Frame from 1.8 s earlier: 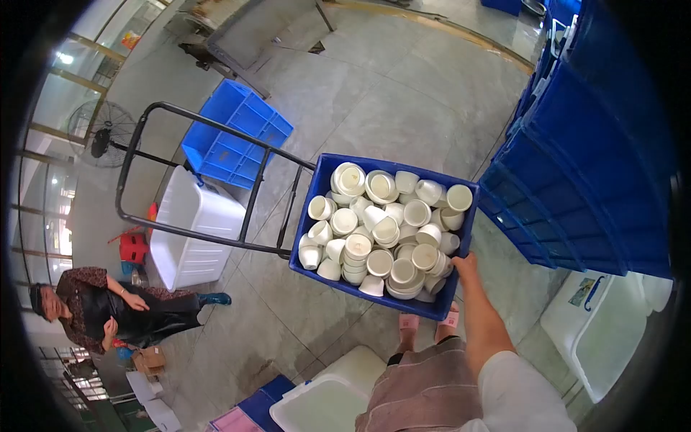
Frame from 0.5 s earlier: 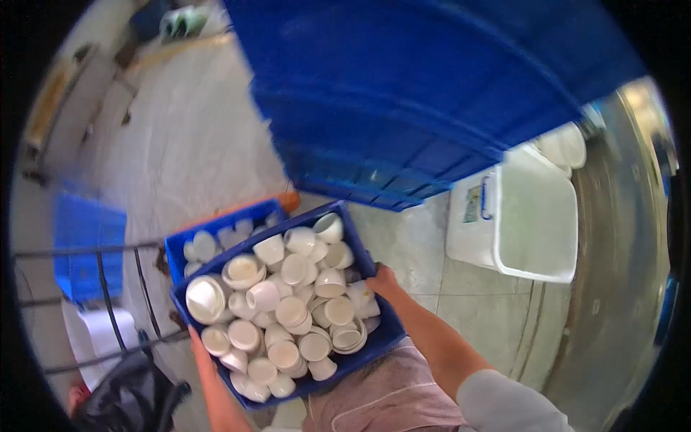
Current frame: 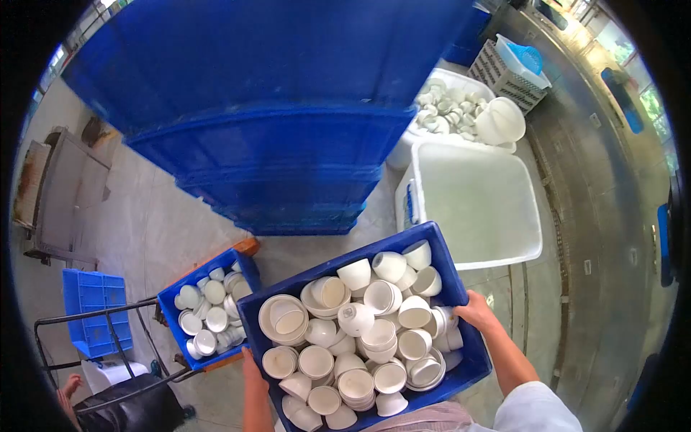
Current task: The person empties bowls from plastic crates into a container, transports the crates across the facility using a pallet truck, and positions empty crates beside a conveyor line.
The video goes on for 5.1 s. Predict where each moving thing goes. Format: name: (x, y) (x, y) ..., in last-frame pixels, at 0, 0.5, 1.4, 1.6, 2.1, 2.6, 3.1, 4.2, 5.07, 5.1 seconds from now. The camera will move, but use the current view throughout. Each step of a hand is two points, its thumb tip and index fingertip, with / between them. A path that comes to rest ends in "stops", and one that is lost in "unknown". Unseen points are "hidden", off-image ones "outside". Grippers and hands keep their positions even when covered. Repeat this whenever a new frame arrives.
dark navy plastic crate: (364, 327) (435, 246) (501, 187) (513, 189) (497, 193) (486, 203) (455, 232) (522, 220) outside outside
left hand: (244, 347)/(260, 342) (347, 302)/(356, 297) (454, 191)/(459, 196) (486, 178)/(487, 184) (490, 174)/(489, 179) (512, 164)/(508, 165) (392, 245)/(389, 254) (451, 326)/(444, 315) outside outside
right hand: (456, 309)/(459, 300) (498, 207)/(500, 204) (506, 254)/(513, 242) (521, 230)/(528, 230) (506, 208)/(507, 214) (523, 217)/(521, 222) (505, 233)/(500, 236) (581, 180)/(575, 183) outside outside

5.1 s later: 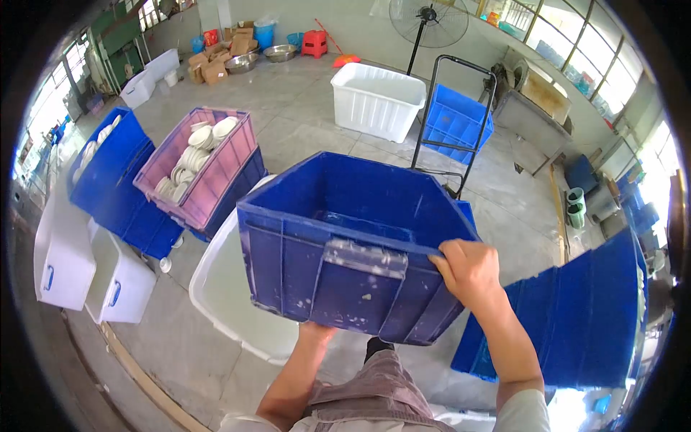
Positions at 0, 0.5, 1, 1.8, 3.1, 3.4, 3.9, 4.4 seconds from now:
dark navy plastic crate: (354, 248) (363, 110) (303, 126) stops
bright blue plastic crate: (465, 213) (465, 213) (465, 213) hidden (482, 285) (475, 266) (498, 351) outside
left hand: (304, 294)/(324, 283) (325, 172)/(338, 171) (372, 207)/(374, 214) unknown
right hand: (437, 259)/(447, 253) (395, 94)/(400, 90) (485, 351)/(484, 355) unknown

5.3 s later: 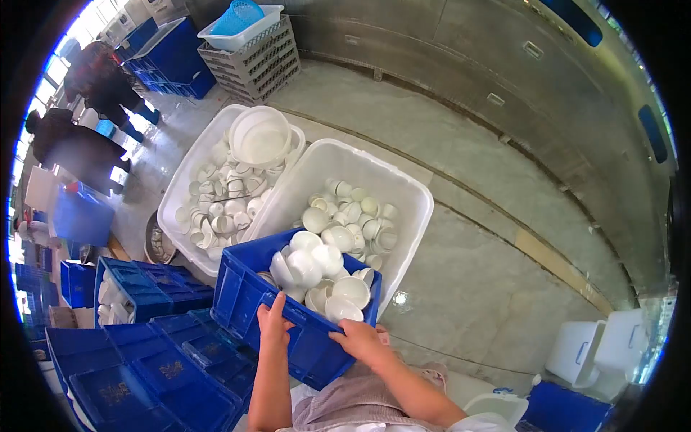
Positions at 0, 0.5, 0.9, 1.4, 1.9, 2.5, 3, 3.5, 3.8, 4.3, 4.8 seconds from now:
bright blue plastic crate: (297, 305) (292, 296) (341, 242) (360, 233) (339, 250) outside outside outside outside outside outside
left hand: (281, 295)/(281, 299) (294, 242)/(286, 254) (294, 308)/(292, 309) (327, 323)/(335, 320) (330, 388)/(340, 390) outside outside outside outside outside outside
right hand: (330, 338)/(342, 334) (341, 264)/(351, 265) (380, 204)/(387, 210) (399, 193)/(397, 205) (402, 200)/(400, 206) outside outside unknown

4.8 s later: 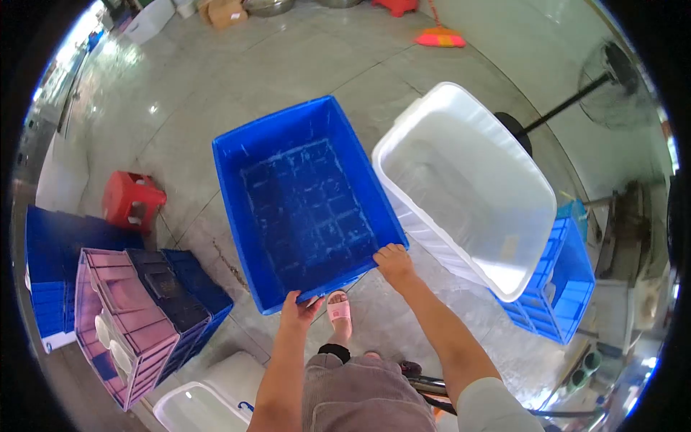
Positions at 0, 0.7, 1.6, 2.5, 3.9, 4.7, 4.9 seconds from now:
bright blue plastic crate: (308, 203) (283, 197) (264, 234) stops
orange pallet truck with black handle: (426, 389) hidden (403, 425) outside outside outside outside
left hand: (299, 294)/(304, 290) (301, 283)/(308, 281) outside unknown
right hand: (379, 270)/(378, 264) (365, 231)/(361, 229) (367, 320)/(350, 304) outside unknown

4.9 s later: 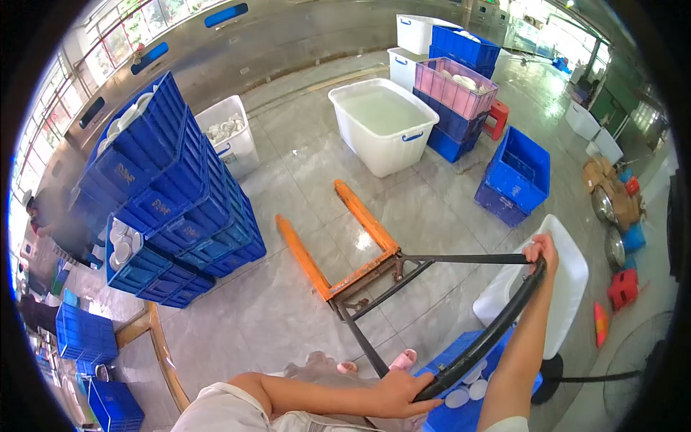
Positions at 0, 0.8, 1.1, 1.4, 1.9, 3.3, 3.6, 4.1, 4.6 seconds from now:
dark navy plastic crate: (500, 202) (500, 202) (500, 202) (500, 202) (500, 202) (562, 92) (569, 88) (581, 87) (565, 72)
bright blue plastic crate: (519, 170) (519, 170) (519, 170) (519, 170) (519, 170) (565, 87) (571, 84) (582, 84) (566, 69)
orange pallet truck with black handle: (364, 279) (207, 349) (166, 301) (173, 266) (245, 203) (556, 103) (567, 97) (581, 95) (566, 79)
left hand: (439, 402)/(425, 386) (147, 374)/(156, 380) (115, 309)/(120, 314) (114, 272)/(118, 276) (192, 167)/(200, 182) (529, 78)/(530, 84) (552, 81)/(552, 86) (565, 80)/(566, 84) (561, 71)/(562, 73)
right hand: (551, 229)/(538, 236) outside outside (151, 408)/(158, 402) (221, 329)/(229, 327) (581, 121)/(577, 124) (591, 113)/(588, 116) (592, 103)/(591, 106) (582, 89)/(582, 91)

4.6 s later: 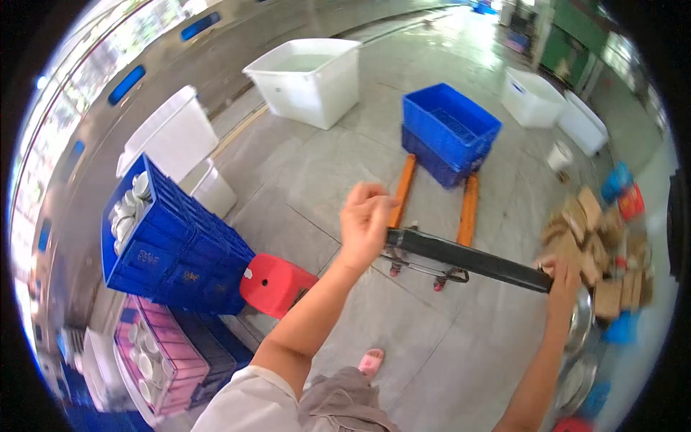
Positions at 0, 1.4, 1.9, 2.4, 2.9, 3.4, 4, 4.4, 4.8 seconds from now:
dark navy plastic crate: (441, 162) outside (449, 1) (452, 2) (453, 1) (457, 1) (461, 5) stops
bright blue plastic crate: (450, 126) (451, 22) (452, 23) (453, 23) (458, 23) (461, 21) (466, 23) stops
orange pallet truck with black handle: (429, 243) (450, 4) (449, 7) (452, 8) (451, 6) (455, 5) (459, 10) (463, 11) (465, 12)
left hand: (381, 201)/(392, 205) outside/(430, 0) (431, 2)/(432, 5) (433, 2)/(434, 5) (434, 1)/(435, 4) outside/(439, 2) (447, 5)/(447, 8) (451, 6)/(450, 9) (457, 7)/(456, 9)
right hand: (558, 260)/(550, 267) (472, 7)/(473, 11) (471, 11)/(471, 14) (468, 10)/(468, 13) (467, 9)/(467, 11) (467, 7)/(467, 9) (474, 12)/(474, 14) (476, 12)/(476, 14) (481, 12)/(481, 14)

